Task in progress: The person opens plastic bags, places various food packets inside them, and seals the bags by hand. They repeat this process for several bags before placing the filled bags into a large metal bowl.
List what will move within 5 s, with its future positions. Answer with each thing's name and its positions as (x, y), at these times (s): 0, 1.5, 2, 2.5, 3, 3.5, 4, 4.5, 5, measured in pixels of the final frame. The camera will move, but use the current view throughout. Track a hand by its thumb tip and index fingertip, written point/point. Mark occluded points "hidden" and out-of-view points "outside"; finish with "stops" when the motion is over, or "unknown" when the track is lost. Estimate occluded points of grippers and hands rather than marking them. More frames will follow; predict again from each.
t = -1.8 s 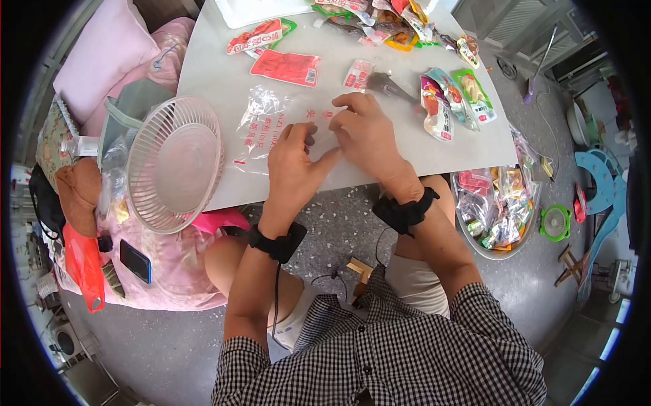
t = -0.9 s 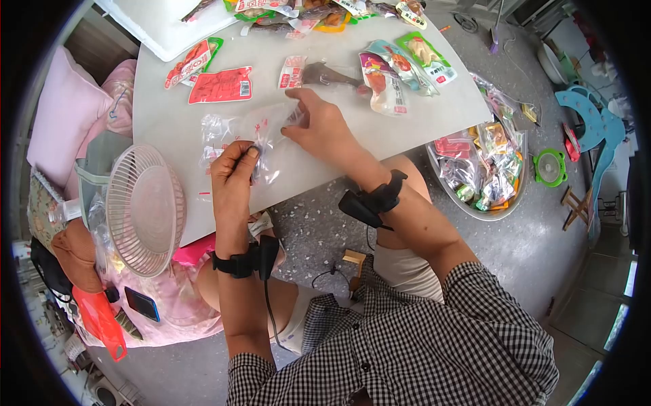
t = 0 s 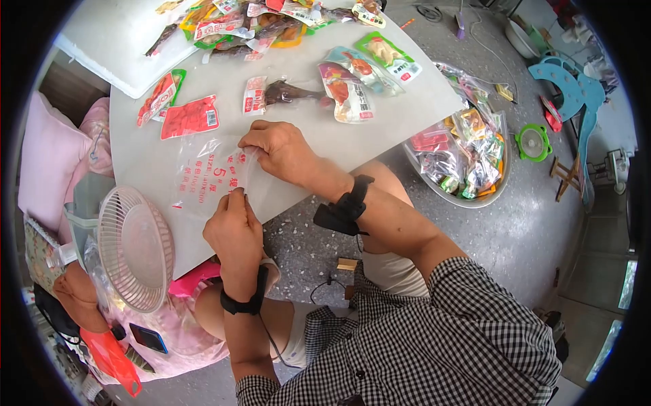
clear plastic bag with red print: (214, 175) (198, 193) (201, 191) (205, 185) (203, 186) (207, 187) stops
white snack packet with barcode: hidden hidden hidden hidden (293, 4) (296, 41) (292, 72) (297, 74) (297, 74)
left hand: (243, 202)/(241, 193) (239, 209)/(237, 210) (242, 209)/(239, 208) (240, 204)/(238, 202) (239, 204)/(236, 197) stops
right hand: (258, 152)/(246, 146) (190, 100)/(190, 90) (204, 104)/(207, 91) (266, 58)/(271, 52) (299, 21)/(304, 13) (314, 65)/(311, 61) (315, 96)/(311, 93) (337, 77)/(342, 73) (385, 65)/(402, 53)

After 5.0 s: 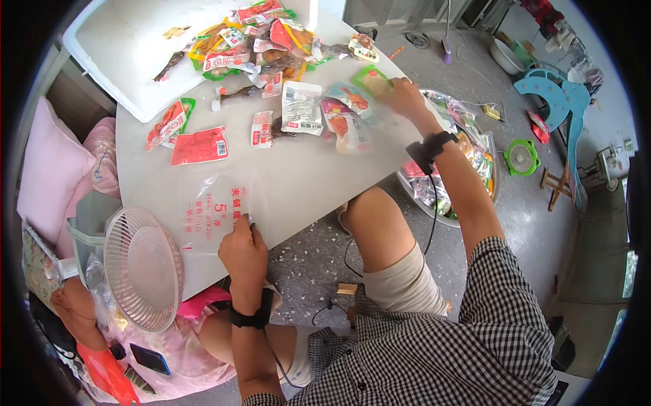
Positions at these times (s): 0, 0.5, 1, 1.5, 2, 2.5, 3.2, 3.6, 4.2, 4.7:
clear plastic bag with red print: (221, 211) (219, 211) (218, 207) (217, 208) (212, 210) (214, 208) (213, 210) (214, 216) (208, 219) (218, 220)
green-topped snack packet with white label: (222, 72) (222, 72) (222, 72) (222, 72) (222, 72) (215, 70) (277, 83) (314, 180) (285, 224) (251, 213)
red and white snack packet: (227, 61) (227, 61) (227, 61) (227, 61) (227, 61) (222, 57) (214, 102) stops
light blue snack packet: (354, 100) (355, 99) hidden hidden hidden hidden hidden (369, 120) stops
left hand: (252, 229)/(248, 219) (250, 229)/(246, 220) (250, 229)/(246, 220) (249, 229)/(244, 219) (252, 228)/(247, 221) (252, 233)/(247, 230) (252, 231)/(247, 225) (247, 230)/(245, 232) (237, 230)/(235, 232) (262, 236)/(254, 228)
right hand: (379, 99)/(394, 86) (359, 112)/(367, 105) (324, 76)/(328, 71) (330, 72)/(325, 71) (349, 81)/(352, 79) (219, 82)/(214, 81) (293, 78)/(282, 77) (312, 170)/(294, 158) (273, 221)/(282, 208) (271, 217)/(271, 212)

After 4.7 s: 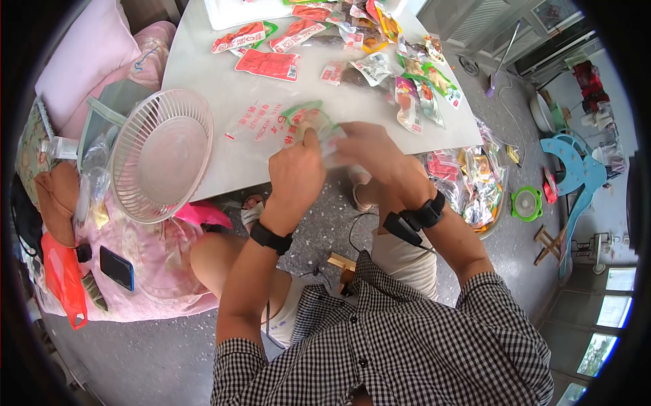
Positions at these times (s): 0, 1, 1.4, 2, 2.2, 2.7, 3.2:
clear plastic bag with red print: (277, 124) (293, 117) (302, 116) (295, 113) (289, 115) (280, 118) (282, 120)
green-topped snack packet with white label: (313, 127) (277, 108) (281, 105) (276, 105) (271, 108) (265, 112) (266, 112)
green-edged pale snack packet: (413, 68) (413, 68) (422, 71) (406, 68) (417, 77) (412, 147) (329, 134)
left hand: (313, 153)/(309, 143) (315, 147)/(315, 126) (318, 146)/(320, 131) (316, 143)/(317, 128) (316, 144)/(316, 131) (313, 145)/(309, 134) (323, 150)/(316, 145)
right hand: (339, 133)/(332, 134) (346, 144)/(334, 146) (440, 70)/(441, 75) (408, 69)/(412, 64) (418, 69)/(415, 67) (418, 128)/(410, 127) (343, 125)/(339, 125)

